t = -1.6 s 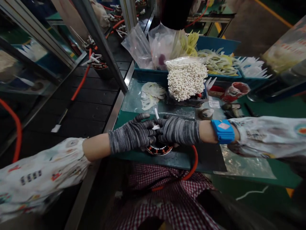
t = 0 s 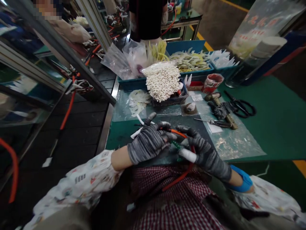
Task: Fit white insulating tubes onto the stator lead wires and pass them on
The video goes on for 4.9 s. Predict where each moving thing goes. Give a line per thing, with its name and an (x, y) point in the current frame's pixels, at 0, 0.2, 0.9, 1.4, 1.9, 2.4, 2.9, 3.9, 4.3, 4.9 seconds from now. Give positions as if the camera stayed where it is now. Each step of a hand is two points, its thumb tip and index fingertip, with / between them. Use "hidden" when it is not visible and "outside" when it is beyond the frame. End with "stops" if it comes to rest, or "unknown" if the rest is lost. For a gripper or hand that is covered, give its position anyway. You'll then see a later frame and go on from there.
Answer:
stator with orange cable and white-sleeved leads: (152, 142) (150, 143) (150, 140) (146, 143) (147, 142) (149, 140) (146, 141) (155, 149) (155, 149) (159, 150)
left hand: (169, 142)/(175, 138) (172, 141)/(175, 136) (170, 152)/(169, 139) (139, 117)/(136, 114) (131, 114)/(129, 113) (147, 155)/(155, 149) (147, 161)/(157, 156) (155, 168)/(152, 140) (155, 165)/(153, 142) (161, 171)/(161, 146)
right hand: (180, 150)/(179, 147) (176, 162)/(171, 152) (178, 138)/(179, 138) (159, 151)/(158, 143) (163, 147)/(165, 138) (177, 129)/(170, 131) (152, 147)/(147, 140) (158, 167)/(149, 168) (167, 167)/(159, 165) (166, 160)/(167, 138)

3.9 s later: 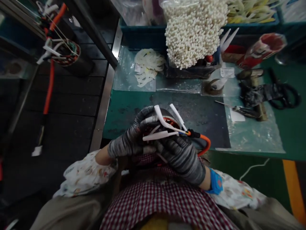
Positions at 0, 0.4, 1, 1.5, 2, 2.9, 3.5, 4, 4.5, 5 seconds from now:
stator with orange cable and white-sleeved leads: (162, 129) (163, 130) (167, 131) (175, 127) (179, 127) (144, 116) (147, 117) (149, 116) (148, 117) (145, 117)
white cable tie: hidden hidden hidden hidden hidden hidden hidden (175, 128) (153, 116) (154, 118)
left hand: (159, 148)/(160, 118) (161, 146)/(163, 123) (167, 153)/(174, 129) (177, 145)/(177, 125) (179, 140)/(187, 120) (140, 124)/(150, 124) (137, 131)/(152, 128) (155, 129)/(152, 128) (156, 132)/(154, 128) (156, 131)/(156, 126)
right hand: (161, 146)/(152, 146) (173, 150)/(165, 148) (173, 143)/(180, 120) (184, 140)/(187, 120) (182, 140)/(181, 123) (154, 112)/(153, 107) (204, 57)/(208, 53) (197, 107)/(206, 110) (158, 135)/(157, 133) (148, 120)/(145, 123)

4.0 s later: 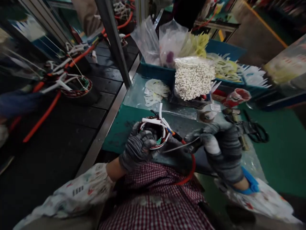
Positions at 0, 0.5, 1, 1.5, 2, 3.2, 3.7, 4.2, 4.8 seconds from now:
white cable tie: (179, 147) (156, 133) (157, 136) (158, 138) (160, 141) (162, 146) (170, 126) stops
left hand: (158, 146)/(155, 144) (159, 149)/(158, 145) (160, 148)/(161, 143) (161, 148)/(160, 144) (160, 147)/(158, 144) (159, 147)/(159, 144) (150, 144)/(154, 144) (143, 139)/(147, 141) (152, 145)/(147, 142)
right hand: (202, 131)/(207, 134) (163, 152)/(161, 150) (159, 136)/(154, 139) (162, 145)/(157, 146) (160, 168)/(157, 168) (164, 167)/(162, 169) (166, 119)/(168, 111) (156, 127)/(150, 118) (179, 98)/(182, 94)

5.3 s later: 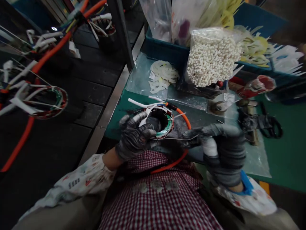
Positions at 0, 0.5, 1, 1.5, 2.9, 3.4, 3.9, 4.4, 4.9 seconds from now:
stator with orange cable and white-sleeved leads: (159, 122) (159, 123) (159, 121) (159, 122) (156, 122) (157, 122) (159, 133) (162, 141) (165, 138)
white cable tie: (178, 116) (178, 116) (178, 116) (178, 116) (178, 116) (178, 116) (187, 152) (185, 156) (189, 151)
white cable tie: (177, 139) (165, 150) (160, 144) (160, 140) (158, 143) (158, 143) (161, 167) (166, 171) (174, 169)
small white plastic pusher tool: (222, 106) (222, 106) (222, 106) (222, 106) (222, 106) (243, 106) (169, 154) (172, 160) (177, 159)
left hand: (158, 139)/(152, 133) (157, 141)/(154, 133) (155, 140)/(155, 133) (156, 140)/(156, 134) (136, 130)/(130, 107) (154, 115)/(153, 104) (155, 137)/(154, 118) (149, 154)/(158, 136) (153, 154)/(164, 137)

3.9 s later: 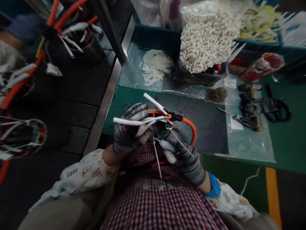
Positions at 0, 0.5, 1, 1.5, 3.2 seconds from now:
stator with orange cable and white-sleeved leads: (155, 127) (158, 133) (161, 130) (175, 124) (172, 116)
white cable tie: (181, 142) (178, 147) (181, 141) hidden (200, 132)
white cable tie: (157, 158) (162, 162) (168, 160) (185, 152) (163, 149)
small white plastic pusher tool: (166, 146) (169, 151) (174, 150) (190, 142) (238, 89)
left hand: (151, 131)/(148, 111) (145, 147)/(153, 129) (148, 147)/(158, 129) (177, 122)/(185, 108) (175, 129)/(176, 97)
right hand: (166, 151)/(162, 139) (163, 155)/(159, 146) (171, 148)/(166, 145) (183, 142)/(183, 141) (219, 110)/(215, 110)

